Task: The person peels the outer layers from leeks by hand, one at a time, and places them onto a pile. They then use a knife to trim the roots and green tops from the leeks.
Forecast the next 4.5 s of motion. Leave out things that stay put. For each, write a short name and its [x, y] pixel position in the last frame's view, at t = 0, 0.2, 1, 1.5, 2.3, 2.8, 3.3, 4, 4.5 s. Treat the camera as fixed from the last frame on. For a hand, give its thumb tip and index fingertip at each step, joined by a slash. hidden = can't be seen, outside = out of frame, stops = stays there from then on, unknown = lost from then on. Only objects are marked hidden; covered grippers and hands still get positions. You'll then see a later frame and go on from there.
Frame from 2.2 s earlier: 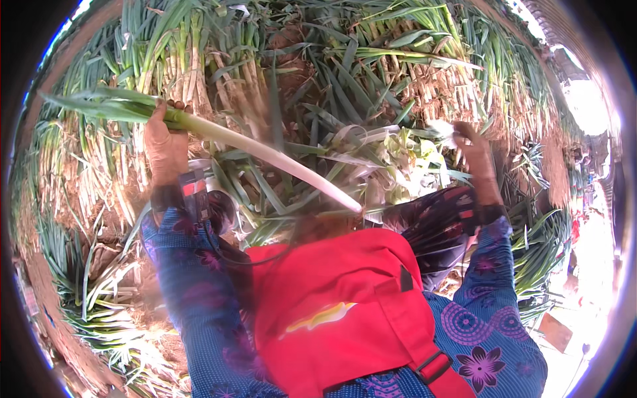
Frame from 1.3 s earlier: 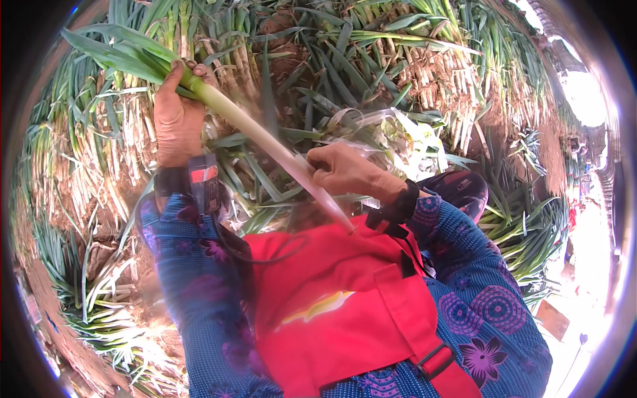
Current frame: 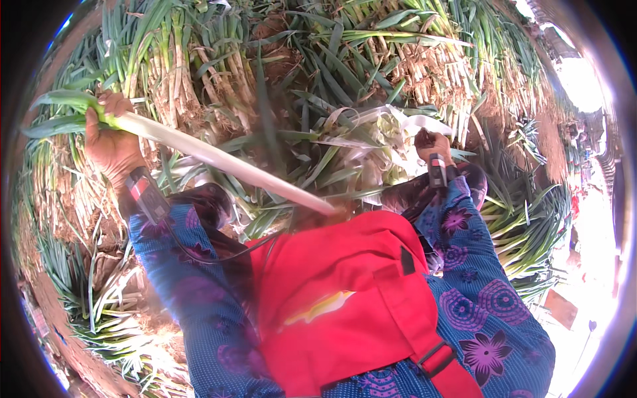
leek with long white stalk: [187, 145] [193, 135] [219, 140] [212, 144] [198, 135] [235, 120] [371, 143] [546, 241] hidden
left hand: [93, 111]/[99, 94] [120, 101]/[123, 96] [154, 94]/[155, 97] [151, 100]/[153, 102] [129, 134]/[131, 132] [196, 97]/[205, 98] [227, 113]/[206, 87] outside [230, 44]/[242, 38]
right hand: [424, 126]/[419, 125] [365, 128]/[352, 126] [322, 208]/[319, 202] [321, 216]/[323, 208] [450, 133]/[437, 125] [285, 143]/[275, 127] [409, 179]/[401, 152] [527, 261]/[535, 260] [490, 184]/[491, 179]

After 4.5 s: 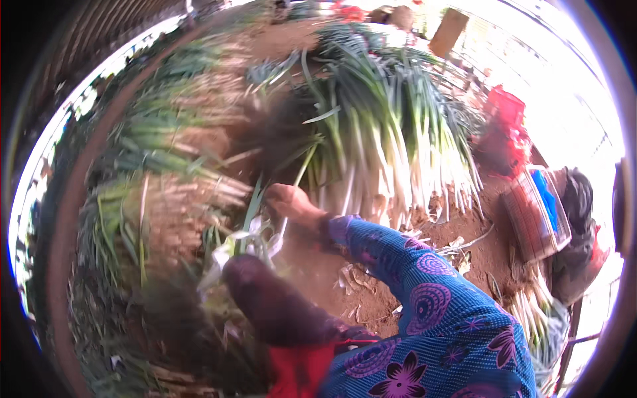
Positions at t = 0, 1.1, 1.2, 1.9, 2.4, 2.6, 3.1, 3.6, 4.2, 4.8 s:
thick leek with broad leaves: hidden [165, 363] [165, 363] [172, 367] [155, 349] [168, 342] [172, 364] [186, 357] [193, 349] [188, 334]
left hand: outside/[141, 392] outside outside outside outside outside [198, 349]/[206, 342] [191, 350]/[188, 348] [183, 346]/[173, 345] [188, 367]/[195, 366]
right hand: [272, 200]/[269, 194] [192, 362]/[193, 361] [197, 354]/[197, 354] [189, 359]/[194, 361] [186, 335]/[191, 336] [196, 319]/[204, 322] [238, 341]/[246, 342] [251, 351]/[252, 352] [247, 341]/[242, 337] [236, 318]/[238, 323]

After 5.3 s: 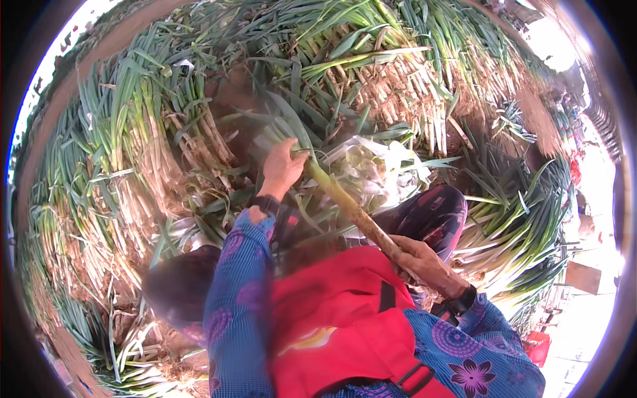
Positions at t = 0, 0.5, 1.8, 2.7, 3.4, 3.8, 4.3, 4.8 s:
thick leek with broad leaves: [324, 181] [320, 177] [187, 165] [169, 191] [212, 168] [223, 170] [225, 170] [230, 155]
left hand: [304, 152]/[294, 143] [181, 192]/[181, 194] [153, 137]/[146, 133] [122, 169]/[141, 158] [200, 141]/[194, 133] [208, 149]/[207, 140] [201, 139]/[211, 132] [233, 140]/[217, 137]
right hand: [395, 251]/[384, 240] [393, 245]/[378, 237] [240, 168]/[235, 167] [382, 150]/[381, 150] [219, 163]/[219, 163] [235, 163]/[234, 163] [235, 166]/[231, 168] [248, 160]/[251, 155]

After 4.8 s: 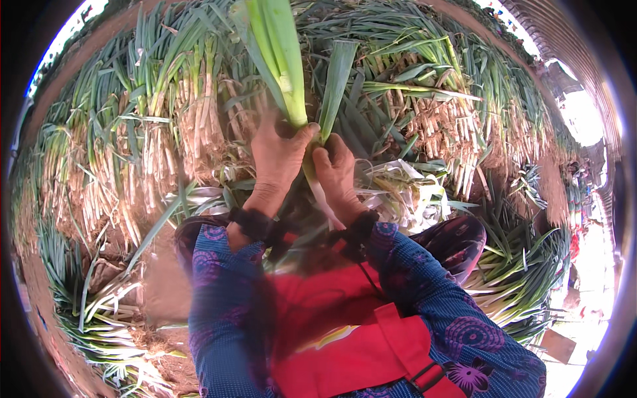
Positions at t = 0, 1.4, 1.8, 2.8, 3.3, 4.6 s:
thick leek with broad leaves: [302, 139] [261, 122] [231, 133] [213, 145] [232, 143] [239, 158]
left hand: [313, 126]/[294, 117] [220, 92]/[227, 84] [154, 119]/[155, 116] [160, 117]/[171, 116] [179, 103]/[190, 102] [205, 107]/[209, 108]
right hand: [318, 150]/[318, 146] [372, 163]/[365, 156] [440, 162]/[434, 158] [310, 184]/[308, 166] [314, 188]/[314, 179] [317, 268]/[312, 262]

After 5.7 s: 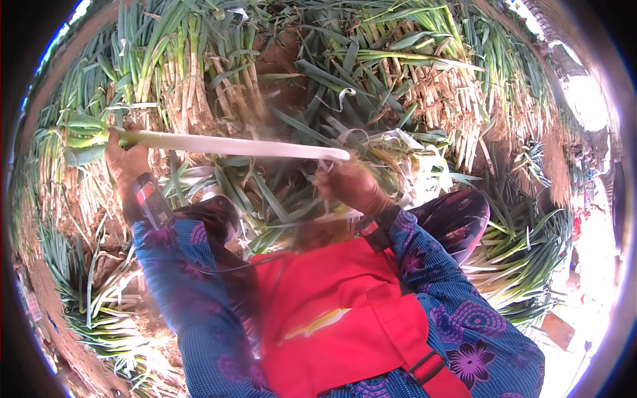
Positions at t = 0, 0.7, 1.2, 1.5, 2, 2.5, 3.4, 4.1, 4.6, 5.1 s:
thick leek with broad leaves: [194, 143] [225, 116] [309, 117] [369, 123] [384, 132] [373, 132] [355, 138] [379, 144] [488, 170] [539, 271]
left hand: [112, 128]/[116, 128] [197, 94]/[200, 93] [213, 86]/[227, 76] [291, 103]/[297, 89] [350, 110]/[347, 91] [343, 106]/[338, 85] [312, 109]/[305, 106] [378, 134]/[371, 128] [310, 130]/[311, 136] [287, 163]/[286, 158]
right hand: [338, 167]/[318, 160] [308, 151]/[303, 128] [376, 182]/[369, 163] [421, 208]/[419, 181] [418, 207]/[417, 181] [407, 201]/[409, 178] [392, 193]/[381, 182] [401, 193]/[393, 178] [492, 204]/[474, 199] [532, 277]/[528, 277]

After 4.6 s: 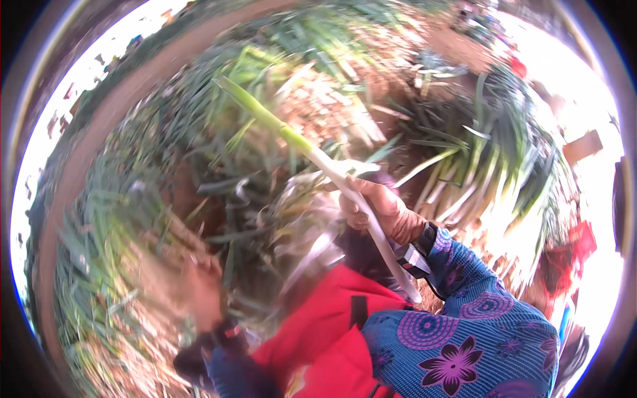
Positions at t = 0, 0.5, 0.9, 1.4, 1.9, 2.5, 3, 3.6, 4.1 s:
thick leek with broad leaves: [323, 162] [504, 147] hidden hidden hidden hidden hidden hidden hidden
slender leek with brown skin: hidden hidden hidden hidden [125, 242] [113, 242] [106, 255] [189, 275] [218, 253]
left hand: [201, 257]/[207, 259] [221, 279]/[222, 274] [219, 272]/[220, 271] [133, 282]/[139, 280] [136, 294]/[137, 291] [148, 295]/[149, 293] [144, 290]/[145, 287] [191, 268]/[197, 266] [209, 242]/[209, 240]
right hand: [355, 179]/[338, 193] [502, 159]/[500, 163] [469, 147]/[473, 142] [251, 174]/[252, 180] [202, 243]/[202, 245] [156, 240]/[159, 245] [166, 244]/[168, 247] [293, 259]/[286, 276] [336, 256]/[320, 269]

